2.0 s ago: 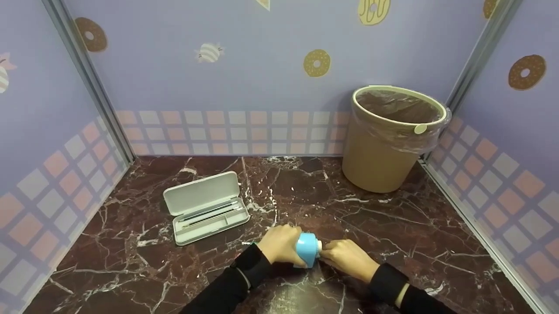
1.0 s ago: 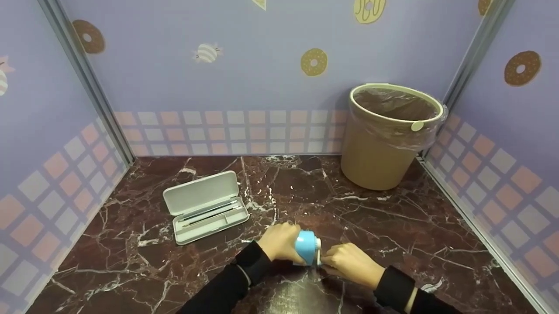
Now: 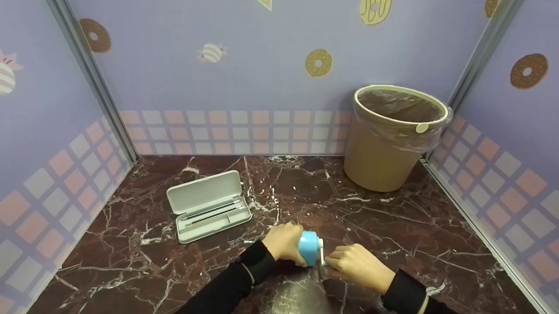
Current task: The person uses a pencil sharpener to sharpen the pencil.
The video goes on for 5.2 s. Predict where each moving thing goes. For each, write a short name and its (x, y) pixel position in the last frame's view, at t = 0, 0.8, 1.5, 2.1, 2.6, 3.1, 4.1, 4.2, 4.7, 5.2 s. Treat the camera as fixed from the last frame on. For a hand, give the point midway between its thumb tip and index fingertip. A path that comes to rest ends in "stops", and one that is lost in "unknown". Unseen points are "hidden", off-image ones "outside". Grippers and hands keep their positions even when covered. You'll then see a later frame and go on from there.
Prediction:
right hand: (326, 264) (327, 259) (327, 244) (325, 234) (323, 228) (323, 225) (321, 225) (321, 226) (319, 236) (323, 247)

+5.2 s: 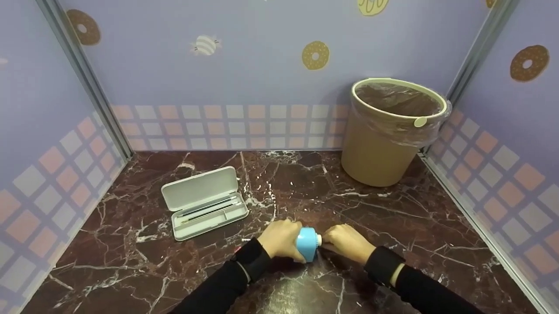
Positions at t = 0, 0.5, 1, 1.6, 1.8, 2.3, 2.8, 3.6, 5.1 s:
right hand: (320, 243) (320, 246) (320, 254) (324, 259) (325, 261) (324, 261) (326, 261) (326, 254) (322, 228)

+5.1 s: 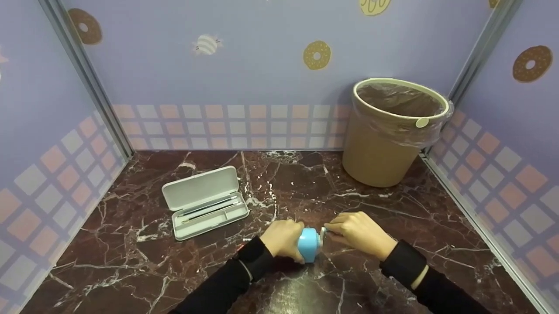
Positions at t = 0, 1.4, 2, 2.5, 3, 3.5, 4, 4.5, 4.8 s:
right hand: (323, 228) (321, 220) (320, 222) (320, 225) (320, 228) (322, 237) (323, 247) stops

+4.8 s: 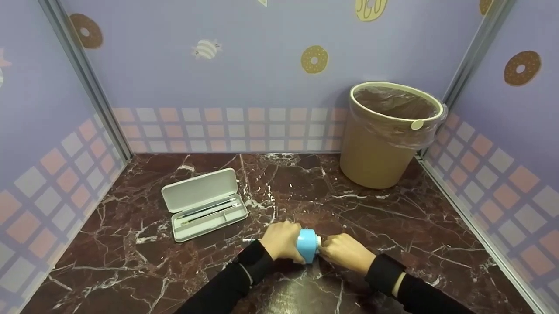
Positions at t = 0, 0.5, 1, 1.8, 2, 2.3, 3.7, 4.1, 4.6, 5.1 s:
right hand: (321, 250) (321, 256) (324, 259) (325, 263) (325, 263) (326, 260) (323, 231) (321, 227) (321, 223) (321, 223)

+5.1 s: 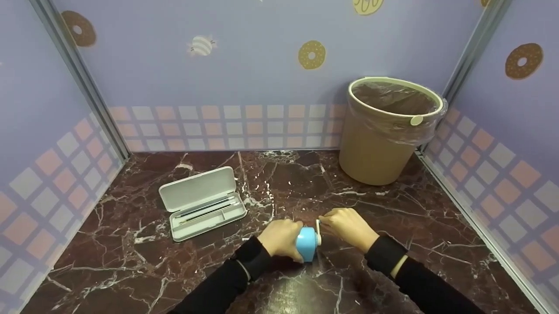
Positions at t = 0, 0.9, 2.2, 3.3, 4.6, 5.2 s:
right hand: (319, 221) (320, 229) (322, 242) (322, 252) (325, 259) (324, 245)

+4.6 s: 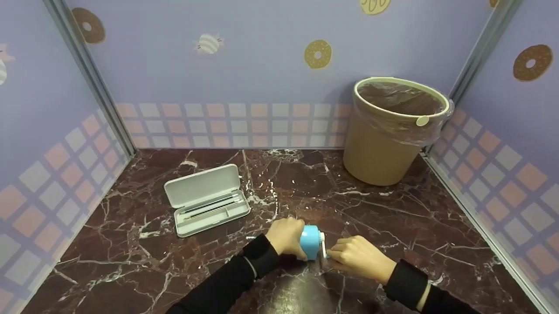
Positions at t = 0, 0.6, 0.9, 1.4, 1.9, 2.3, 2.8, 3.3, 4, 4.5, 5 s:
right hand: (328, 257) (327, 243) (328, 236) (328, 228) (326, 222) (323, 218) (321, 224) (320, 233) (326, 241) (324, 244) (327, 256)

